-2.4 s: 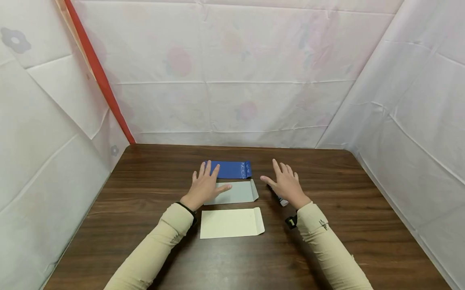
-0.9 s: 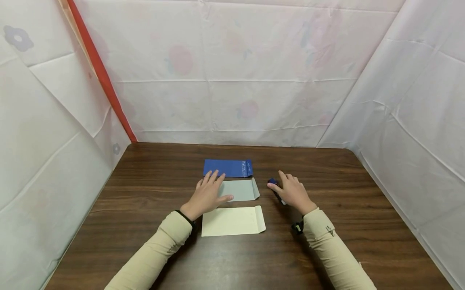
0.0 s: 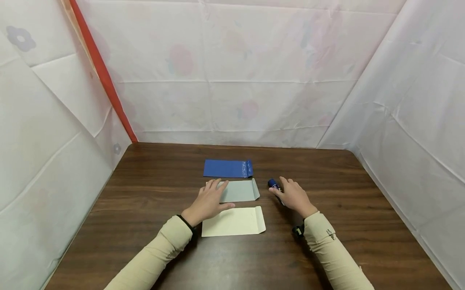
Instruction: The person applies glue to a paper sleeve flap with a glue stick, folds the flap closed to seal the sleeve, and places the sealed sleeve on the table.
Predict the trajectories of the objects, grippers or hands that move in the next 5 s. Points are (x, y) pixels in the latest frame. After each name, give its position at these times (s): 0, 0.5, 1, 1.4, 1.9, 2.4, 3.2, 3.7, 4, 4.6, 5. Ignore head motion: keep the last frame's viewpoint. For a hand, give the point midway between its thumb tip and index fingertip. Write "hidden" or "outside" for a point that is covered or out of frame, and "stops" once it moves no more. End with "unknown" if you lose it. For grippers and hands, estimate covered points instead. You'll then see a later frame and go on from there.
blue and white glue stick: (278, 192) (278, 192) (278, 192) (278, 191) (278, 191) (278, 192) (276, 189) (276, 184) (275, 184) (272, 183) (268, 184)
blue glue stick cap: (272, 183) (272, 183) (272, 183) (272, 183) (272, 183) (271, 185) (268, 182) (267, 178) (266, 178) (262, 177) (258, 177)
left hand: (225, 193) (227, 200) (227, 213) (226, 222) (225, 225) (225, 226) (227, 223) (228, 220) (229, 218) (229, 207) (229, 201)
right hand: (270, 183) (270, 188) (271, 190) (271, 190) (271, 193) (272, 194) (270, 190) (268, 185) (267, 185) (263, 185) (260, 186)

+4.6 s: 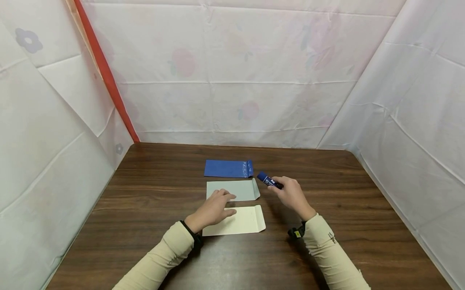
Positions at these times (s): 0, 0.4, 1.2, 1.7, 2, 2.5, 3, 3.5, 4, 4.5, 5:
blue and white glue stick: (272, 182) (268, 183) (261, 186) (256, 190) (255, 191) stops
blue glue stick cap: (262, 176) (259, 177) (251, 182) (246, 186) (244, 187) (243, 189) (243, 188) (242, 188) (240, 189) (240, 191) (238, 187)
left hand: (230, 206) (230, 200) (234, 191) (238, 187) stops
right hand: (264, 184) (260, 185) (253, 189) (249, 193) (247, 194) stops

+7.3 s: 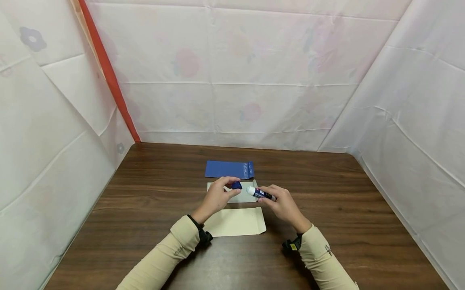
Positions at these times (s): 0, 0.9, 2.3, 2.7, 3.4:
blue and white glue stick: (261, 193) (264, 191) (270, 183) stops
blue glue stick cap: (237, 185) (243, 186) (262, 192) (265, 197) (268, 198)
left hand: (235, 186) (239, 188) (257, 194) (260, 199) (262, 201)
right hand: (251, 196) (254, 193) (261, 185) stops

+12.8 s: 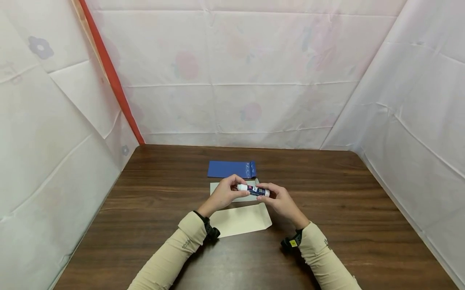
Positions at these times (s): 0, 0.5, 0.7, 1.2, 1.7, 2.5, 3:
blue and white glue stick: (254, 190) (257, 191) (257, 191) (258, 191) (260, 190) (265, 189) (264, 189)
left hand: (242, 190) (244, 192) (244, 192) (244, 191) (242, 195) (241, 213) (239, 222)

